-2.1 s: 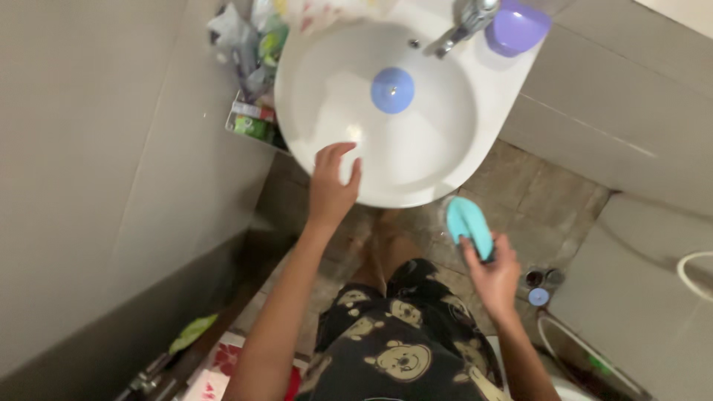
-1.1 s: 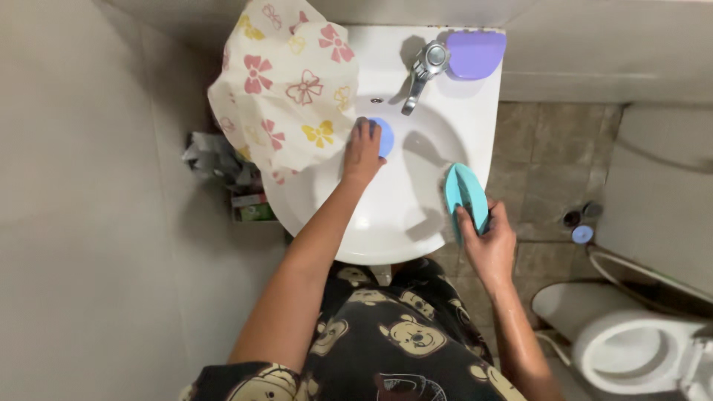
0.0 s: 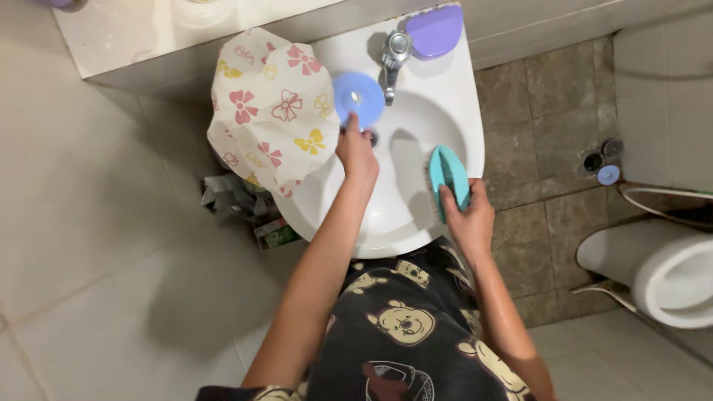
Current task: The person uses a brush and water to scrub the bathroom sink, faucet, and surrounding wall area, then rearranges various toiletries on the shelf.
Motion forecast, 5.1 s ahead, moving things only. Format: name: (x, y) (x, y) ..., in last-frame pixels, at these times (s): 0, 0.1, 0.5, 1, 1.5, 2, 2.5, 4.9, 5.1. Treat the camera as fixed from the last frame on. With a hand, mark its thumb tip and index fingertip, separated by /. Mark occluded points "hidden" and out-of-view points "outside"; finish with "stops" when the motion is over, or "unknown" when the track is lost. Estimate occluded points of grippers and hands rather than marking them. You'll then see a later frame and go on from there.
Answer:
turquoise scrub brush: (449, 182) (448, 185) (463, 189) (457, 86) (459, 90) (469, 96) stops
round blue sink drain cover: (356, 99) (351, 74) (347, 66) stops
left hand: (351, 116)/(346, 110) (347, 95)/(342, 95) (354, 128)/(335, 120) (372, 201)/(366, 188) (385, 199)/(381, 186) (397, 198)/(392, 182) (606, 160)/(613, 133) unknown
right hand: (444, 188)/(460, 186) (443, 191)/(458, 189) (461, 197)/(476, 185) (463, 103)/(479, 74) (483, 114)/(489, 95) (557, 121)/(592, 96) outside unknown

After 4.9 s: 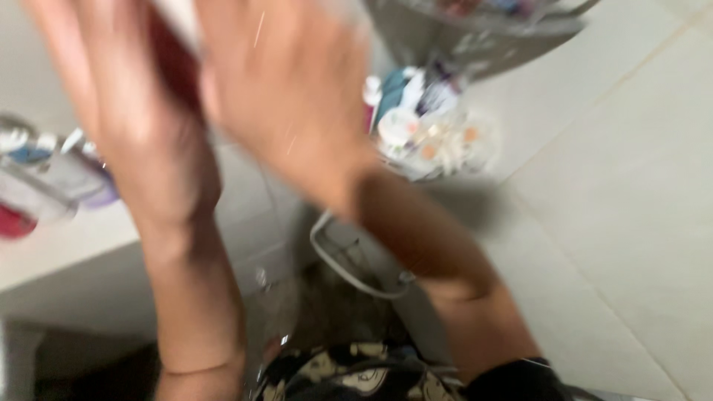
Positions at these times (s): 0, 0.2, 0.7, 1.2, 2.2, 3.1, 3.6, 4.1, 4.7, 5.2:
white handheld shower head: (178, 22) (62, 230) outside outside outside outside outside outside outside outside
chrome shower tap lever: (426, 267) (426, 267) (423, 268) (427, 265) (406, 271) hidden hidden hidden hidden (401, 278)
left hand: (123, 19)/outside (93, 255)/(91, 216) outside outside outside outside outside outside outside outside
right hand: (216, 13)/outside (199, 295)/(169, 232) (420, 284)/(419, 280) (431, 261)/(428, 263) (369, 290)/(378, 293) unknown

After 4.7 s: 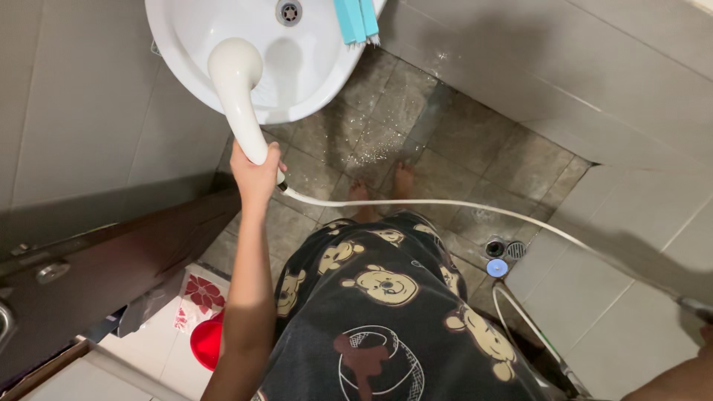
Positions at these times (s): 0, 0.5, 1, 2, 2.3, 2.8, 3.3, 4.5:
turquoise scrub brush: (356, 13) (356, 13) outside (302, 19) (280, 61) (300, 27) (301, 10) (163, 14)
white handheld shower head: (238, 98) (225, 83) (200, 55) (183, 63) (186, 55) (207, 54) (177, 62) (178, 68)
left hand: (274, 145)/(261, 136) (265, 129)/(245, 118) (242, 99)/(221, 86) (200, 93)/(200, 94) (202, 85)/(201, 85) (218, 85)/(216, 79) (206, 88)/(201, 94) (202, 98)/(199, 103)
right hand: (701, 260)/(704, 260) (684, 243)/(685, 242) (332, 18)/outside (281, 42)/(314, 19) (270, 63)/(295, 38) (292, 46)/(313, 19) (290, 31)/(309, 5) (161, 25)/outside

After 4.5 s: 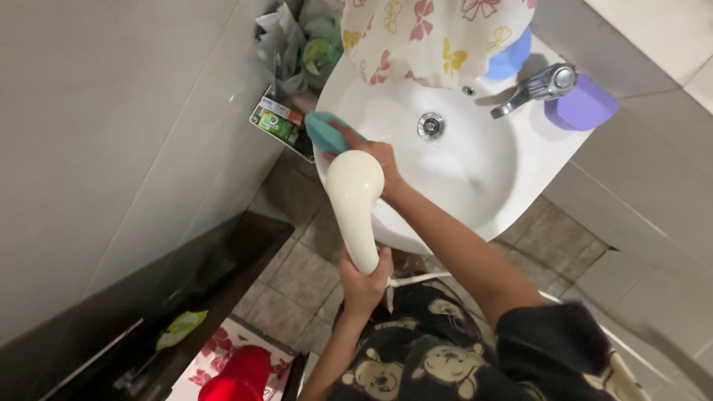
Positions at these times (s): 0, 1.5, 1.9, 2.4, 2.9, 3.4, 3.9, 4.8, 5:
turquoise scrub brush: (328, 134) hidden (443, 156) (468, 166) (457, 155) (526, 164) (544, 149) (420, 175) (439, 149)
white handheld shower head: (354, 208) (414, 219) (430, 221) (433, 214) (411, 208) (489, 233) (485, 210) (468, 206) (500, 197)
left hand: (387, 251)/(376, 250) (425, 265)/(414, 250) (437, 267)/(427, 244) (437, 264)/(430, 242) (421, 255)/(412, 235) (475, 279)/(472, 256) (477, 261)/(470, 234) (474, 257)/(461, 238) (507, 246)/(490, 221)
right hand: (329, 148)/(344, 115) (423, 202)/(429, 193) (446, 174)/(457, 149) (465, 186)/(466, 160) (454, 172)/(453, 148) (512, 178)/(544, 168) (528, 165)/(562, 156) (444, 183)/(455, 156) (536, 155)/(576, 127)

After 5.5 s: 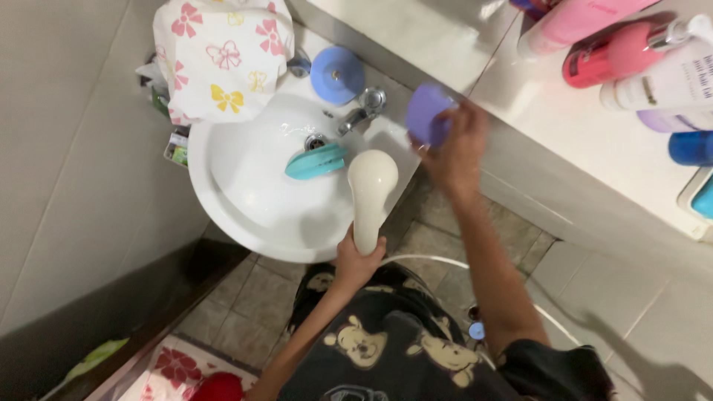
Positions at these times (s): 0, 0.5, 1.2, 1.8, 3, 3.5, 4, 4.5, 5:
turquoise scrub brush: (315, 163) (315, 163) (385, 176) (410, 109) (391, 149) (409, 124) (409, 124) (407, 120) (313, 112)
round blue sink drain cover: (336, 76) (336, 76) (336, 76) (336, 76) (336, 76) (336, 76) (323, 116) (311, 174) (311, 174)
white handheld shower head: (370, 199) (350, 202) (325, 200) (346, 193) (331, 202) (308, 213) (280, 218) (302, 203) (272, 205)
purple soap box: (430, 115) (475, 64) stops
left hand: (383, 239)/(369, 217) (366, 239)/(356, 230) (341, 240)/(332, 237) (354, 234)/(347, 221) (346, 241)/(338, 232) (328, 250)/(319, 242) (309, 249)/(302, 249) (322, 240)/(315, 234) (302, 240)/(291, 239)
right hand: (414, 142)/(448, 114) (393, 144)/(396, 139) (375, 190)/(401, 185) (392, 128)/(420, 114) (381, 169)/(405, 146) (357, 148)/(358, 137) (316, 139)/(304, 116) (393, 138)/(420, 116) (299, 121)/(314, 119)

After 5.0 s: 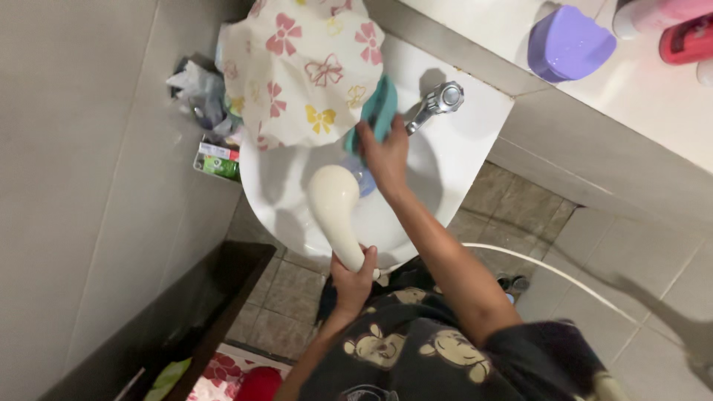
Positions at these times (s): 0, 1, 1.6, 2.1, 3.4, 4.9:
turquoise scrub brush: (374, 114) (386, 80) (385, 136) (430, 147) (475, 125) (475, 125)
white handheld shower head: (335, 216) (374, 203) (335, 198) (346, 210) (420, 212) (539, 155)
left hand: (373, 250)/(360, 250) (392, 249)/(384, 250) (372, 236)/(364, 241) (383, 249)/(373, 252) (449, 262)/(435, 242) (415, 100)/(419, 121)
right hand: (362, 125)/(374, 121) (359, 96)/(367, 89) (376, 165)/(385, 142) (446, 168)/(437, 145) (486, 141)/(507, 120) (526, 195)/(522, 189)

